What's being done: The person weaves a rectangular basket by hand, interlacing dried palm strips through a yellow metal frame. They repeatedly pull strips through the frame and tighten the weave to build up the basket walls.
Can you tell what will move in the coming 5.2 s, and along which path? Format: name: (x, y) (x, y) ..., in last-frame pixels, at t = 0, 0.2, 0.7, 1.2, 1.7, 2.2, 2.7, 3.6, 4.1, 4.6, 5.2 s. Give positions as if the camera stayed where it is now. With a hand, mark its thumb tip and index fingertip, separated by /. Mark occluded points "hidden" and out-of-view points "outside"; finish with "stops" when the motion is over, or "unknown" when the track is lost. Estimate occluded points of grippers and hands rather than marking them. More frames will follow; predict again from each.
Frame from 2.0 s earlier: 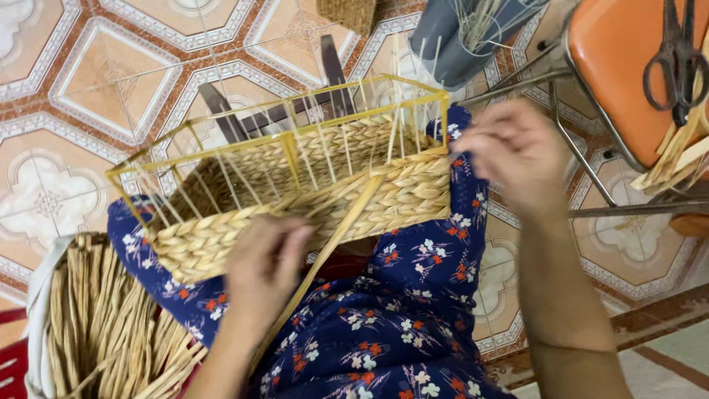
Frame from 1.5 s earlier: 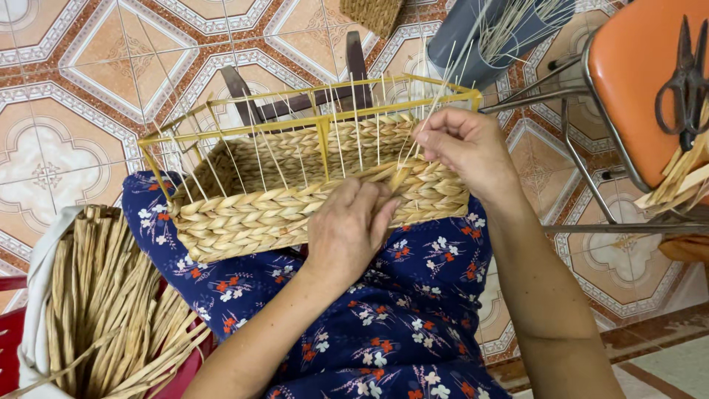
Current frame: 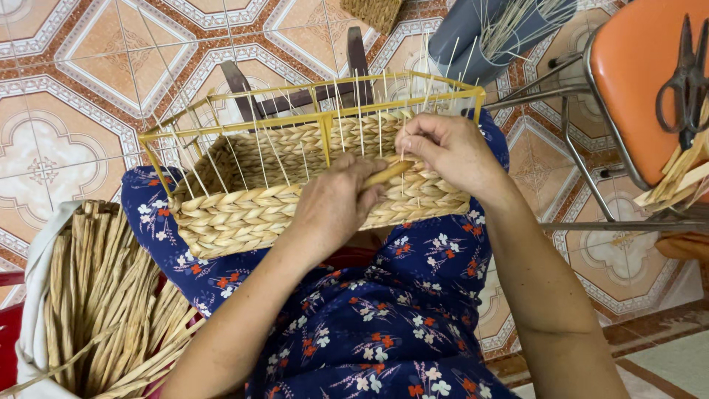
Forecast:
long straight dried palm strip: (385, 174) (385, 171) (229, 164) (224, 178) (224, 180) (222, 178) (225, 180) (340, 54) (221, 213) (193, 269) (184, 297)
short dried palm strip: hidden hidden hidden hidden hidden hidden hidden (390, 163) (363, 230) (377, 177) (403, 115)
left hand: (382, 190)/(381, 167) (371, 188)/(369, 173) (286, 160)/(381, 174) (266, 189)/(396, 196) (258, 213)/(391, 219) (356, 232)/(372, 223) (335, 208)/(377, 211) (389, 161)/(389, 168) (337, 187)/(319, 188) (367, 183)/(360, 173) (376, 164)/(376, 157)
right hand: (406, 141)/(404, 144) (425, 134)/(418, 122) (393, 169)/(388, 159) (394, 167)/(392, 155) (393, 167)/(394, 154) (395, 167)/(395, 154) (395, 166)/(396, 156) (410, 155)/(404, 145) (393, 162)/(391, 158) (385, 178)/(382, 160) (392, 156)/(393, 150)

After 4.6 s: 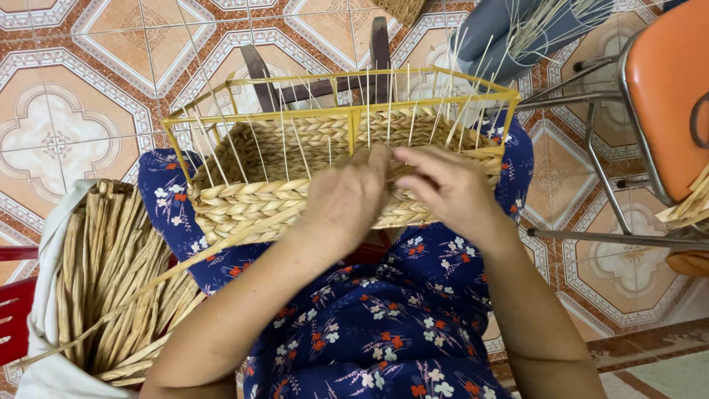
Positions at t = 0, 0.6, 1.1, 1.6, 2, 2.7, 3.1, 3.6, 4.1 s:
woven basket with yellow metal frame: (341, 162) (341, 162) (346, 161) (346, 161) (348, 161) (351, 157) (350, 157) (347, 157) (356, 160)
long straight dried palm strip: (205, 255) (195, 282) (375, 189) (355, 168) (216, 64) (186, 233) (208, 217) (186, 233) (213, 306)
short dried palm strip: (393, 172) (422, 110) (374, 168) (372, 162) (372, 158) (377, 187) (373, 176) (367, 162) (362, 148)
left hand: (382, 177)/(376, 166) (393, 158)/(393, 152) (362, 186)/(361, 165) (337, 165)/(338, 157) (382, 154)/(373, 156) (382, 212)/(352, 183) (353, 176)/(343, 167) (346, 201)/(325, 204) (359, 197)/(354, 198)
right hand: (402, 173)/(400, 155) (408, 151)/(410, 145) (396, 156)/(394, 150) (375, 175)/(375, 160) (395, 156)/(394, 144) (381, 155)/(380, 149) (366, 178)/(360, 156) (363, 179)/(357, 164) (376, 165)/(382, 150)

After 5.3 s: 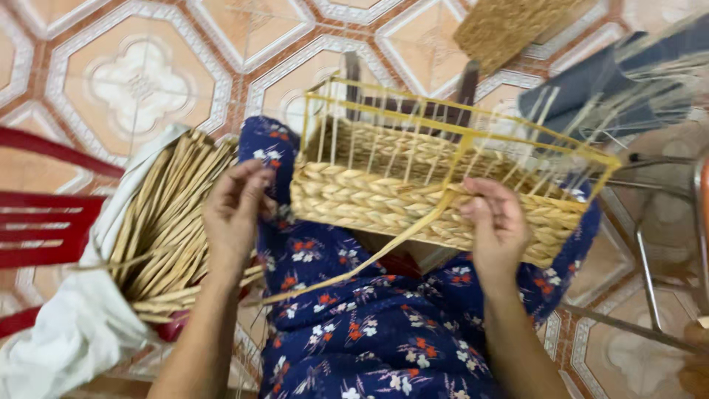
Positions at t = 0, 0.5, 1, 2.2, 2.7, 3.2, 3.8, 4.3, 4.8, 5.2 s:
woven basket with yellow metal frame: (443, 183) (441, 166) (443, 166) (454, 167) stops
long straight dried palm strip: (371, 260) (380, 254) (375, 251) (449, 197) (405, 237) (394, 247) (306, 190) (336, 89) (312, 145) (308, 158)
long bent dried palm strip: hidden hidden hidden (315, 194) (320, 192) (320, 191) (423, 186) (290, 207) (284, 233) (289, 232)
left hand: (258, 180)/(259, 165) (182, 202)/(180, 198) (173, 180)/(173, 177) (434, 212)/(442, 193) (444, 180)/(438, 173) (443, 179)/(441, 177) (407, 196)/(410, 177) (434, 166)/(435, 159) (411, 192)/(404, 160) (414, 208)/(422, 173)
right hand: (479, 199)/(480, 181) (500, 201)/(497, 194) (494, 199)/(491, 195) (468, 189)/(474, 176) (460, 178)/(467, 173) (463, 177)/(465, 171) (458, 189)/(457, 167) (451, 176)/(452, 171) (447, 177)/(439, 168) (452, 173)/(460, 159)

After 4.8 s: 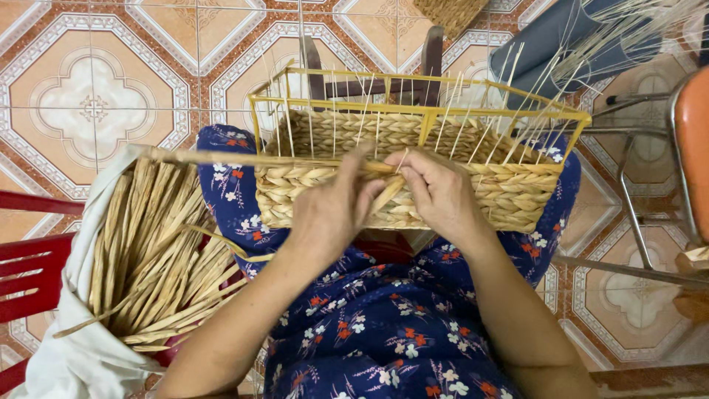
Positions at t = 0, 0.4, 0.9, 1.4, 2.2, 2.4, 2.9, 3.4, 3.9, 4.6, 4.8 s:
woven basket with yellow metal frame: (412, 155) (413, 160) (416, 173) (409, 172) (407, 161) stops
long straight dried palm strip: (260, 161) (258, 176) (242, 179) (257, 176) (252, 252) (354, 193) (290, 229) (287, 230) (267, 241) (276, 78) (381, 65)
long bent dried palm strip: (249, 255) (251, 255) (227, 188) (281, 132) (250, 198) (346, 174) (276, 218) (273, 219) (261, 230) (306, 208) (318, 201)
left hand: (373, 189)/(360, 157) (378, 206)/(378, 169) (366, 181)/(351, 172) (374, 158)/(373, 158) (353, 176)/(341, 135) (332, 183)/(325, 172) (370, 319)/(369, 285) (370, 337)/(362, 285) (343, 206)/(343, 187) (351, 168)/(352, 157) (361, 165)/(354, 161)
right hand: (405, 168)/(395, 160) (410, 163)/(415, 147) (382, 173)/(383, 165) (392, 167)/(390, 165) (383, 166)/(374, 163) (375, 170)/(376, 161) (379, 166)/(381, 160) (378, 165)/(380, 159) (394, 149)/(390, 146) (373, 172)/(371, 166) (376, 161)/(371, 155)

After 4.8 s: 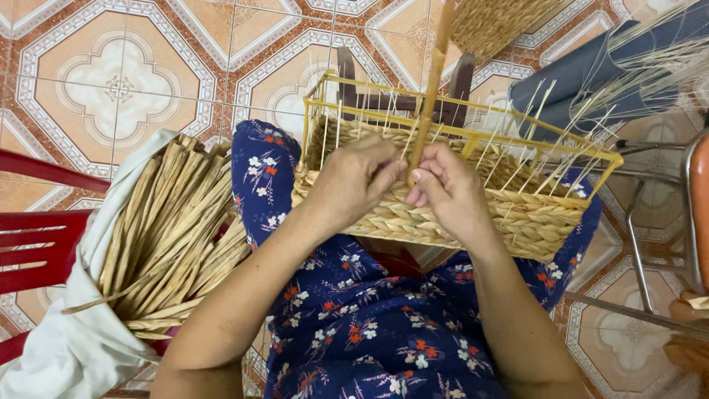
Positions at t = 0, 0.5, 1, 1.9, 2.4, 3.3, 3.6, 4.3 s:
long straight dried palm strip: (434, 78) (270, 174) (337, 172) (258, 231) (336, 192) (325, 223) (307, 239) (222, 241)
long bent dried palm strip: (351, 200) (381, 190) (366, 218) (340, 269) (256, 145) (245, 205) (283, 205) (243, 194)
left hand: (401, 170)/(394, 166) (363, 206)/(359, 163) (324, 168)/(320, 148) (370, 220)/(381, 195) (334, 180)/(322, 140) (307, 199)/(303, 204) (291, 203)/(284, 202) (341, 206)/(350, 173)
right hand: (413, 169)/(409, 162) (395, 167)/(396, 162) (375, 185)/(378, 166) (382, 168)/(376, 161) (380, 171)/(374, 161) (605, 202)/(585, 186) (605, 187)/(596, 172) (397, 169)/(392, 160)

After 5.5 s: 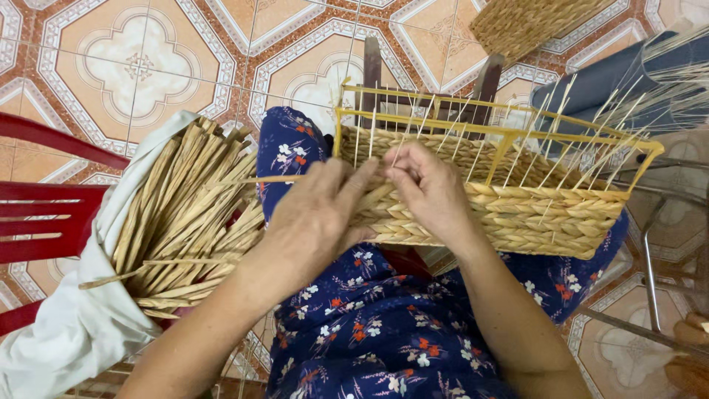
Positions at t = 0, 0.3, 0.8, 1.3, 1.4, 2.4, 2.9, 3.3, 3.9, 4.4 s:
long straight dried palm strip: (282, 178) (354, 182) (261, 189) (223, 206) (222, 203) (333, 114) (287, 165) (268, 160) (273, 174) (328, 203)
long bent dried palm strip: (222, 262) (242, 198) (268, 115) (350, 169) (338, 179) (285, 243) (333, 209) (336, 200) (192, 150) (270, 121)
left hand: (355, 219)/(362, 162) (347, 203)/(349, 175) (372, 161)/(368, 157) (345, 194)/(327, 153) (334, 190)/(320, 171) (352, 156)/(353, 161) (339, 187)/(329, 162) (324, 209)/(314, 161) (334, 213)/(315, 196) (322, 170)/(336, 149)
right hand: (392, 170)/(389, 162) (371, 188)/(367, 165) (387, 168)/(386, 160) (377, 174)/(368, 164) (377, 174)/(373, 167) (369, 169)/(370, 163) (359, 174)/(350, 167) (361, 166)/(360, 155) (341, 169)/(345, 158) (359, 158)/(368, 146)

